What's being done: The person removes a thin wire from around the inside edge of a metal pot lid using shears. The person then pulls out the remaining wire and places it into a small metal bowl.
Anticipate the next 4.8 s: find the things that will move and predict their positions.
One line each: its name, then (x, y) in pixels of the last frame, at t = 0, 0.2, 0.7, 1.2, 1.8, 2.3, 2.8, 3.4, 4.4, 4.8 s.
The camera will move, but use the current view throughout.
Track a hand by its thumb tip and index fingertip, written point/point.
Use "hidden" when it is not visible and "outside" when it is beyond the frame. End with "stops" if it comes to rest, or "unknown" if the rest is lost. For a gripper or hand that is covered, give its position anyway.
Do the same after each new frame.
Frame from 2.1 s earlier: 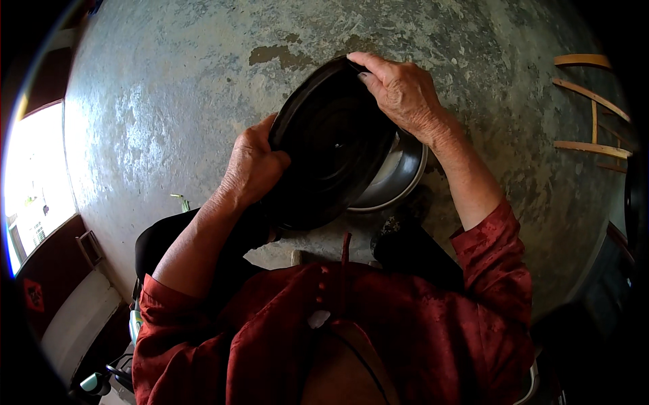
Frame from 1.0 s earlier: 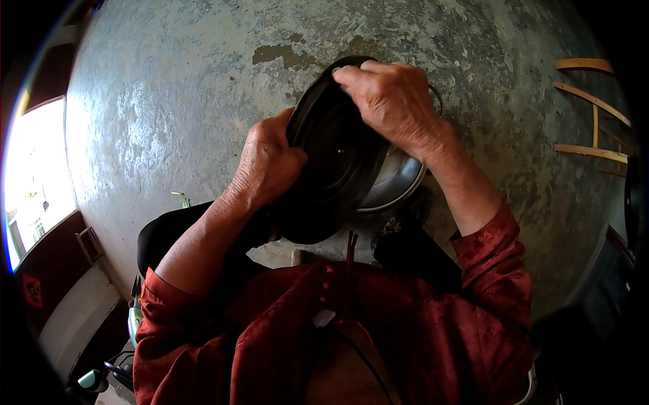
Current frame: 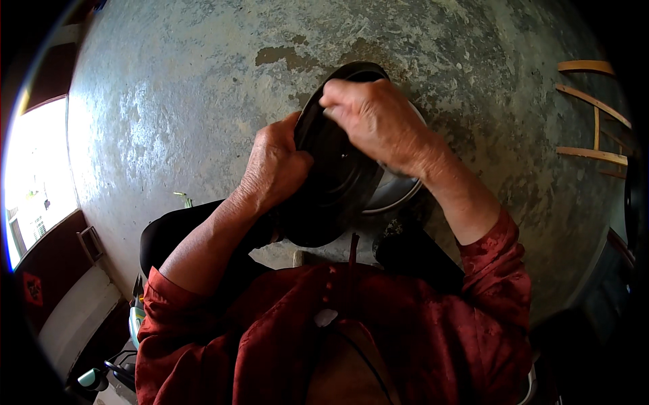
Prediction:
large dark round pot lid: (337, 154) (336, 155) (339, 155) (338, 155) (327, 164) (342, 152) (337, 153) stops
metal shears with loop handles: (373, 147) (378, 144) (393, 135) (391, 143) (360, 186) (402, 122) (367, 157) (391, 134) (404, 99) (395, 103)
right hand: (332, 107)/(335, 110) (340, 100)/(344, 106) (354, 85)/(364, 87) (348, 94)/(359, 96) (323, 130)/(326, 130) (363, 78)/(371, 86) (327, 112)/(339, 117) (348, 88)/(356, 90) (358, 88)/(359, 78) (346, 95)/(345, 98)

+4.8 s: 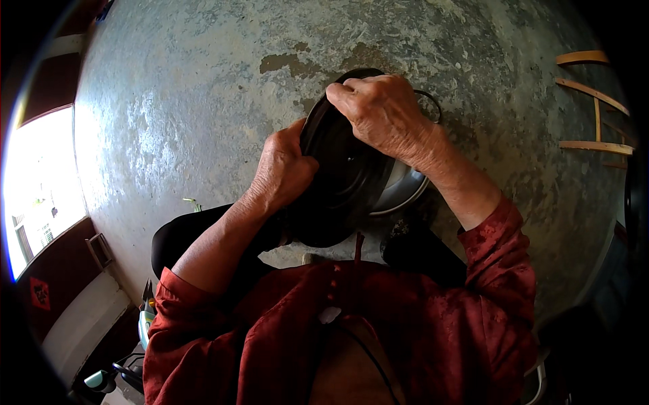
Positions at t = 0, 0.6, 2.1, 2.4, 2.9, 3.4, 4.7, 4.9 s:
large dark round pot lid: (343, 158) (342, 157) (350, 152) (358, 155) (357, 162) (354, 141) (337, 142) (339, 140)
metal shears with loop handles: (393, 104) (386, 103) (407, 107) hidden hidden hidden (390, 186) (407, 191)
left hand: (314, 159)/(324, 133) (313, 157)/(323, 129) (306, 161)/(323, 130) (309, 164)/(319, 141) (313, 162)/(331, 134) (296, 167)/(297, 151) (285, 156)/(287, 136) (289, 153)/(287, 123)
right hand: (347, 98)/(346, 101) (339, 94)/(340, 99) (382, 67)/(388, 69) (379, 68)/(381, 68) (348, 96)/(361, 100) (381, 76)/(393, 80) (380, 173)/(376, 173) (402, 169)/(396, 164)

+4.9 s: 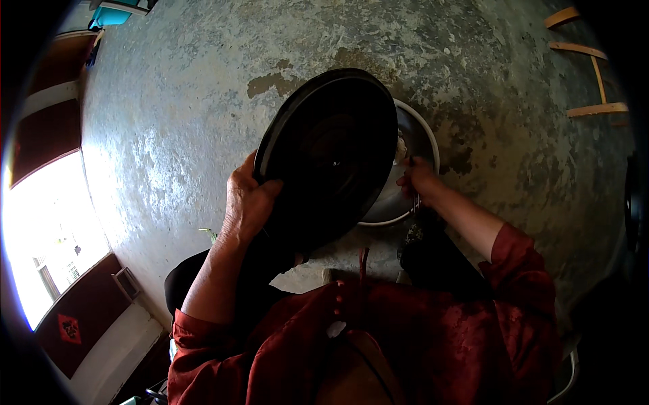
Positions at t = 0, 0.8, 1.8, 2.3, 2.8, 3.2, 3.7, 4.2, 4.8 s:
large dark round pot lid: (328, 160) (334, 160) (337, 169) (327, 176) (330, 174) (326, 183) (330, 179) (328, 190) (331, 178)
metal shears with loop handles: (416, 194) (398, 127) (390, 128) (350, 173) (360, 144) (358, 176) (373, 154) (360, 201) (371, 171)
left hand: (279, 183)/(273, 152) (295, 191)/(285, 153) (298, 189)/(305, 149) (293, 182)/(300, 149) (297, 179)/(304, 148) (300, 181)/(308, 150) (307, 183)/(315, 151) (305, 182)/(313, 152) (307, 187)/(315, 151)
right hand: (407, 172)/(401, 167) (366, 88)/(364, 84) (347, 88)/(353, 89) (301, 139)/(314, 144) (313, 111)/(320, 120) (307, 141)/(308, 146) (316, 115)/(324, 120) (306, 159)/(312, 160) (321, 131)/(328, 136)

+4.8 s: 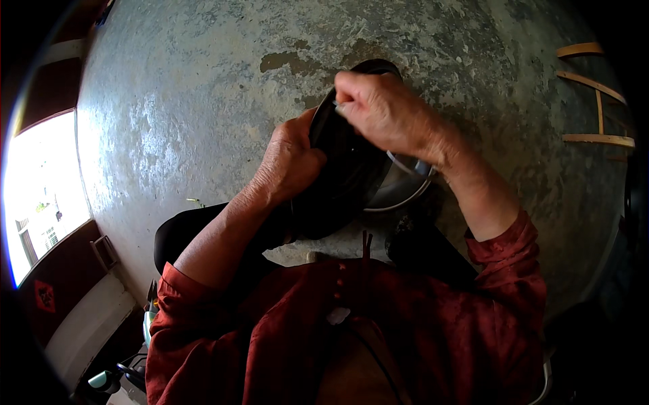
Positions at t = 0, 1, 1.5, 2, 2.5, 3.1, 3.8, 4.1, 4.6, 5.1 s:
large dark round pot lid: (346, 151) (348, 151) (342, 156) (351, 143) (344, 155) (346, 147) (349, 135) (351, 133) (354, 133) (359, 137)
metal shears with loop handles: (388, 148) (396, 131) (373, 164) (408, 114) (374, 160) (394, 124) (427, 104) (418, 116) (421, 112) (426, 112)
left hand: (322, 156)/(334, 123) (324, 153)/(335, 124) (318, 149)/(332, 116) (312, 152)/(323, 120) (314, 155)/(326, 125) (315, 154)/(329, 121) (301, 156)/(301, 133) (303, 153)/(303, 119) (302, 154)/(309, 115) (314, 157)/(325, 115)
right hand: (347, 103)/(354, 109) (355, 88)/(364, 94) (329, 128)/(334, 123) (376, 80)/(375, 82) (335, 116)/(341, 124) (354, 79)/(353, 79) (401, 61)/(403, 64) (384, 69)/(383, 67) (389, 74)/(385, 70) (392, 72)/(391, 75)

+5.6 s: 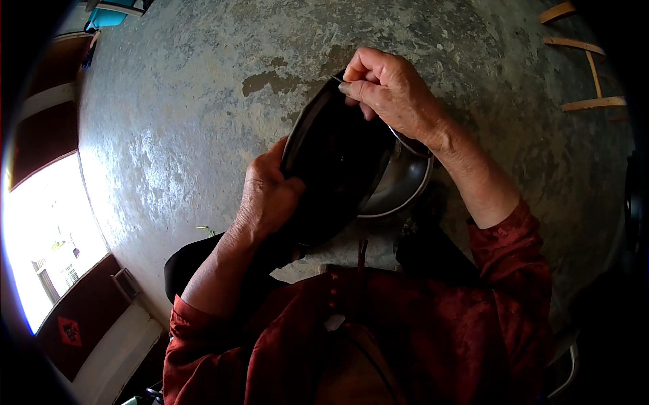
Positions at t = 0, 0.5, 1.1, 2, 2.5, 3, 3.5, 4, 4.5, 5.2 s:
large dark round pot lid: (336, 159) (341, 156) (337, 159) (333, 163) (322, 174) (327, 161) stops
metal shears with loop handles: (391, 126) (402, 123) (378, 144) (367, 142) (361, 140) (359, 153) (366, 114) (367, 110) hidden hidden
left hand: (301, 181)/(308, 140) (300, 182)/(308, 140) (300, 180)/(308, 142) (303, 178)/(311, 142) (299, 177)/(307, 143) (300, 173)/(302, 146) (293, 180)/(296, 145) (290, 183)/(295, 148) (288, 181)/(292, 147) (284, 181)/(289, 148)
right hand: (348, 82)/(356, 86) (365, 80)/(365, 77) (334, 103)/(340, 106) (327, 105)/(328, 109) (311, 138)/(308, 138) (304, 156)/(297, 155) (323, 110)/(314, 108) (321, 102)/(319, 103) (316, 99)/(319, 97) (340, 82)/(338, 83)

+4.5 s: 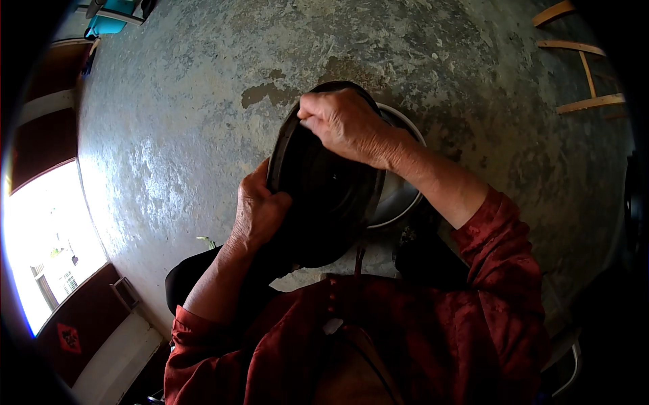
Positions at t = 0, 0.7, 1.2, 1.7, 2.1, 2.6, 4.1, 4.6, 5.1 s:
metal shears with loop handles: hidden hidden hidden (378, 116) (395, 113) (365, 95) (393, 122) (381, 148) (397, 131)
right hand: (312, 112)/(314, 111) (335, 94)/(333, 95) (332, 88)/(329, 81) (332, 93)/(331, 84) (365, 86)/(368, 81) (381, 59)/(367, 66) (369, 93)/(372, 91) (357, 112)/(356, 110) (377, 102)/(369, 97)

